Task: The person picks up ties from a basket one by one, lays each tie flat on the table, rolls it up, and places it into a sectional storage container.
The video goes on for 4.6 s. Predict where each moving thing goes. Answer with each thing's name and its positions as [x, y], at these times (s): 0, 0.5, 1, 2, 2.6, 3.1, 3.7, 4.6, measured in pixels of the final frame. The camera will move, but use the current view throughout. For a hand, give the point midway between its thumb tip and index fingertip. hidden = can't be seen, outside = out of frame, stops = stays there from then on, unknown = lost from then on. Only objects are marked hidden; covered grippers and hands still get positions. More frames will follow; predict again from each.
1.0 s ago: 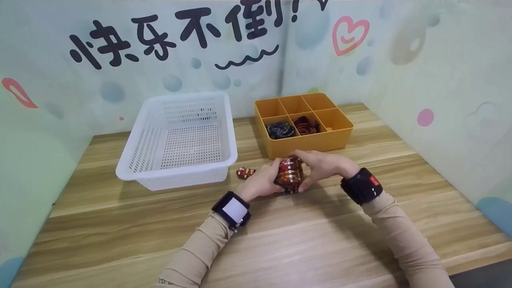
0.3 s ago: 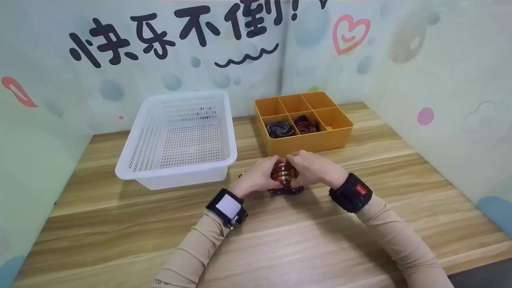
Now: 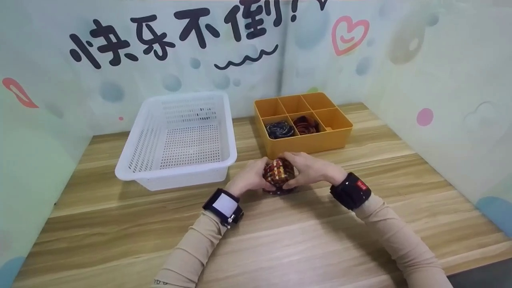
red and gold patterned tie: [278, 174] [282, 178] [277, 176] [264, 174] [261, 181] [268, 181] [288, 171] hidden
left hand: [272, 172] [279, 173] [273, 175] [256, 170] [253, 169] [268, 168] [282, 141] unknown
right hand: [281, 166] [285, 170] [277, 166] [260, 171] [258, 174] [264, 176] [287, 163] unknown

